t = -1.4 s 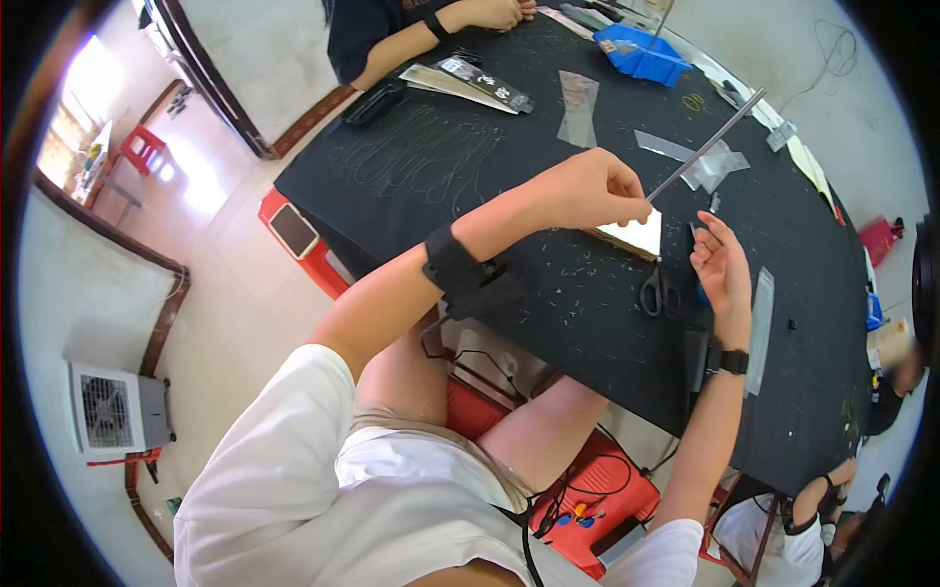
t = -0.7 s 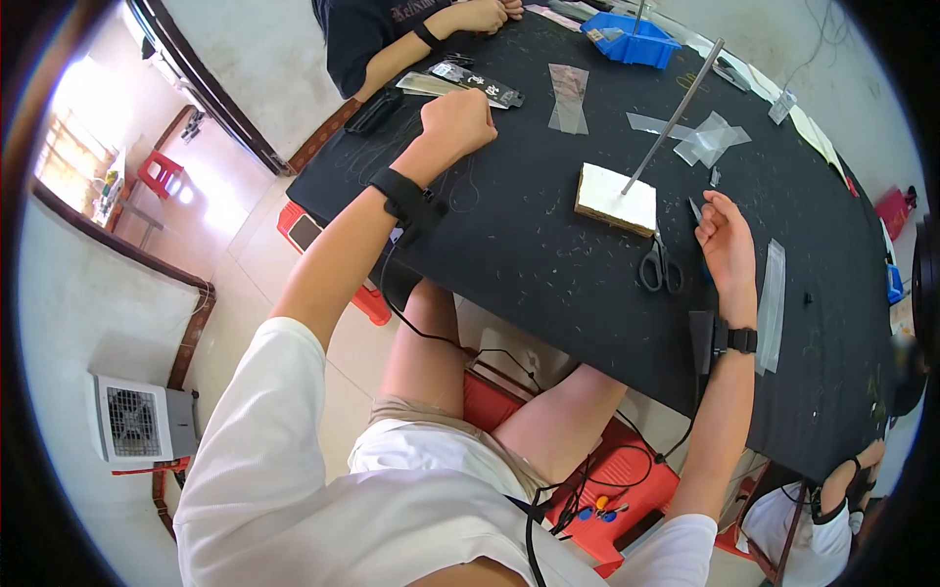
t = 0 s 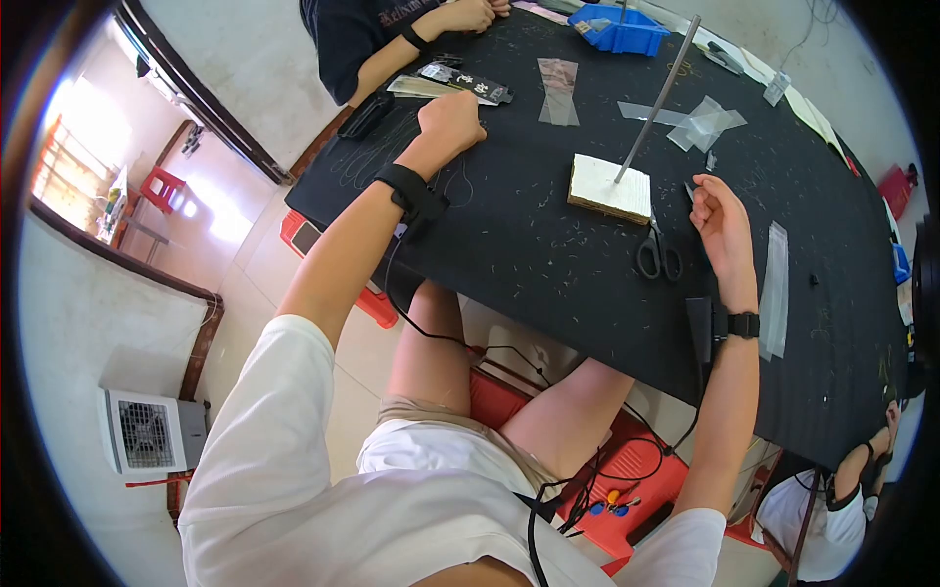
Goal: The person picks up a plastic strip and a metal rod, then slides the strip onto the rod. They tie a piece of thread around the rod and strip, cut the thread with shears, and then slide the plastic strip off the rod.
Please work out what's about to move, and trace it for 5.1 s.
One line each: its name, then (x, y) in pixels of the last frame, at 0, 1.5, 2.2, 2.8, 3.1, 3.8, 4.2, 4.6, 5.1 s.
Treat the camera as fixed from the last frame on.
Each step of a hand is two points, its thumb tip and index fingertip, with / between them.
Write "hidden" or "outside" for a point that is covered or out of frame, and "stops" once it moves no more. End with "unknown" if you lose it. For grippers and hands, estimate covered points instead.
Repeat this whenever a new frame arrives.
thin dark thread loop: (461, 176) (674, 181) (681, 167) (666, 68) (661, 64) (657, 71) (647, 83) (674, 101) (669, 100)
left hand: (473, 132)/(468, 127) (672, 182)/(672, 197) (674, 176)/(682, 197) (662, 142)/(681, 164) (659, 139)/(677, 157) (656, 140)/(667, 159) (649, 143)/(653, 160) (654, 146)/(671, 162) (650, 146)/(668, 161)

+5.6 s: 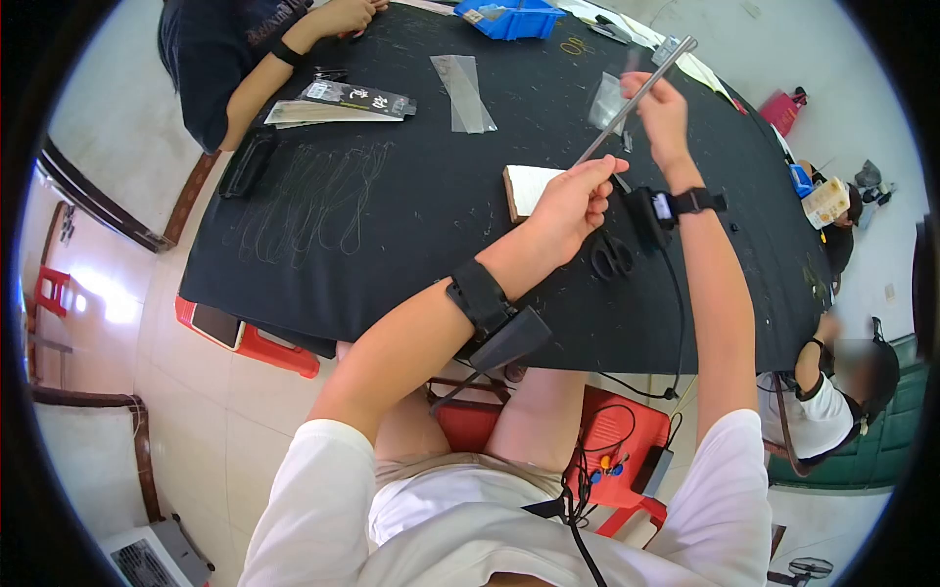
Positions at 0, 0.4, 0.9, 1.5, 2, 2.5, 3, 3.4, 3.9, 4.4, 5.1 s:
clear plastic sleeve strip: (634, 68) (694, 155) (689, 158) (692, 156) (686, 149) (682, 128) (712, 52) (700, 52) (705, 56) (668, 45) (720, 76)
thin dark thread loop: (634, 117) (652, 109) stops
right hand: (632, 82)/(626, 81) (726, 153)/(715, 149) (723, 143)/(715, 142) (724, 144)/(717, 142) (685, 161)/(660, 166) (730, 101)/(719, 93) (742, 41)/(737, 42) (721, 36)/(720, 42) (735, 39)/(727, 42) (737, 34)/(715, 30) (742, 38)/(730, 35)

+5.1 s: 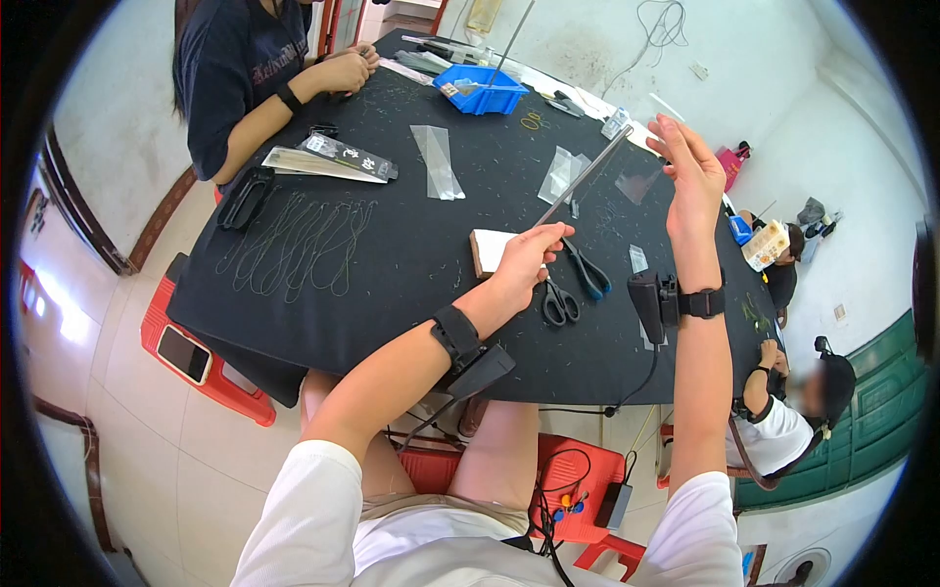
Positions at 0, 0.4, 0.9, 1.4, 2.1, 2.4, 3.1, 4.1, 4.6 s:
clear plastic sleeve strip: (649, 156) (655, 151) (633, 132) (595, 155) (578, 182) (576, 187) (573, 187) (700, 269) (653, 298)
thin dark thread loop: (593, 181) (593, 179) (593, 180) (588, 182) (582, 185) (582, 186) (582, 186) (692, 272) (652, 299)
right hand: (669, 124)/(662, 121) (660, 122)/(660, 124) (629, 145)/(628, 141) (590, 181)/(589, 178) (551, 234)/(549, 231) (575, 214)/(576, 207) (633, 136)/(633, 133) (753, 210)/(746, 210) (649, 263)/(647, 266)

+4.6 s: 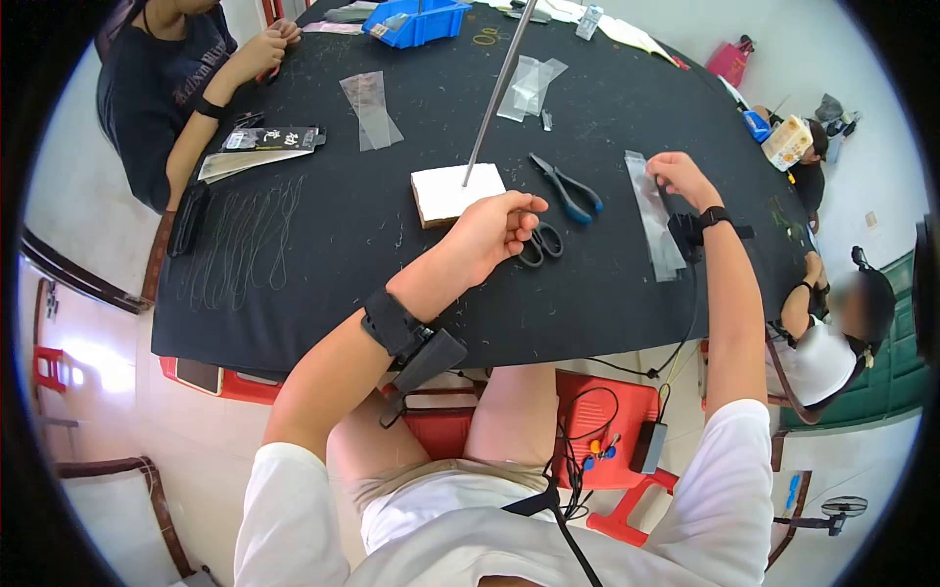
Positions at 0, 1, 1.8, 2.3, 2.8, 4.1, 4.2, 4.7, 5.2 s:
thin dark thread loop: (279, 235) (279, 235) (284, 230) (286, 235) (381, 219) (512, 222) stops
left hand: (526, 198)/(538, 210) (482, 192)/(482, 192) (300, 186)/(288, 183) (302, 189)/(280, 172) (398, 170)/(392, 188) (502, 161)/(495, 182) (504, 165)/(495, 185) (507, 167)/(500, 187) (507, 160)/(507, 179)
right hand: (649, 170)/(648, 174) (561, 130)/(540, 122) (558, 147)/(543, 144) (556, 148)/(541, 145) (551, 151)/(536, 152) (523, 165)/(507, 157) (523, 166)/(507, 160) (525, 165)/(511, 160) (533, 161)/(522, 159)

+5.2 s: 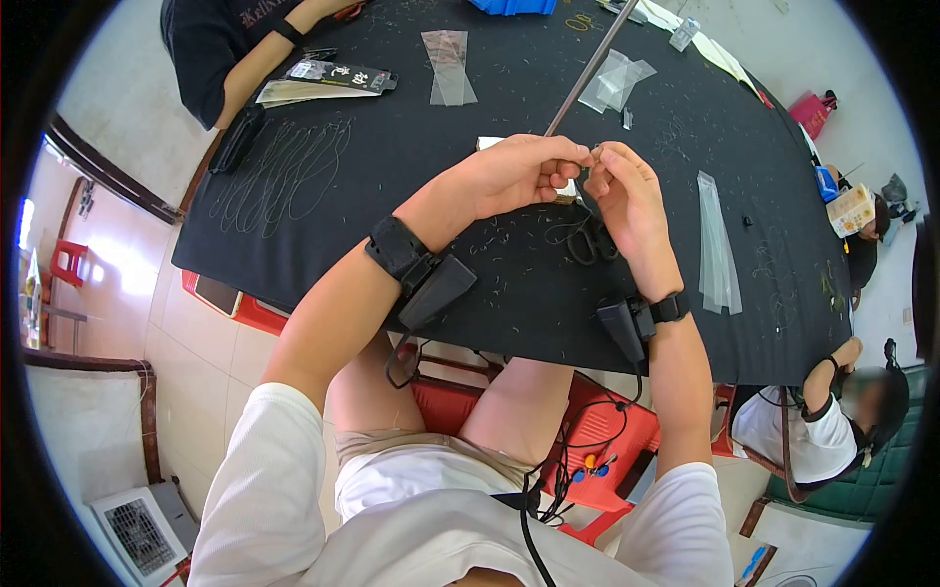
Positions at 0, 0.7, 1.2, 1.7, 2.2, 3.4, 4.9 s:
thin dark thread loop: (573, 216) (571, 213) (571, 214) (571, 215) (573, 209) (622, 151) (604, 154)
left hand: (584, 145)/(580, 165) (583, 141)/(582, 163) (586, 143)/(581, 163) (586, 145)/(576, 166) (592, 150)/(595, 173) (594, 154)/(601, 173) (592, 154)/(603, 170)
right hand: (611, 154)/(600, 149) (604, 158)/(593, 157) (601, 158)/(593, 160) (600, 159)/(590, 158) (617, 152)/(607, 149) (658, 140)/(657, 153) (618, 137)/(615, 137)

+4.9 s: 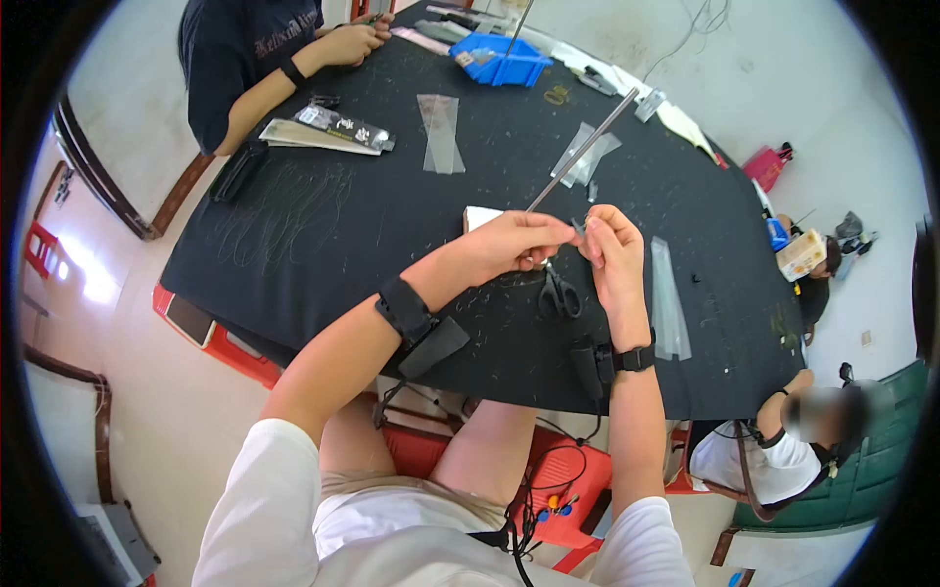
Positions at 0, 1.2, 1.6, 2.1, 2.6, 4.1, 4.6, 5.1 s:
thin dark thread loop: (577, 230) (595, 169) (598, 167) (598, 169) (597, 172) (588, 164) stops
left hand: (568, 231)/(575, 243) (559, 220)/(563, 235) (559, 222)/(563, 235) (558, 221)/(562, 236) (560, 222)/(562, 236) (569, 230)/(568, 235) (574, 211)/(578, 176) (565, 210)/(573, 217)
right hand: (590, 217)/(587, 217) (649, 94)/(652, 94) (652, 89)/(656, 87) (649, 94)/(651, 93) (641, 101)/(644, 100) stops

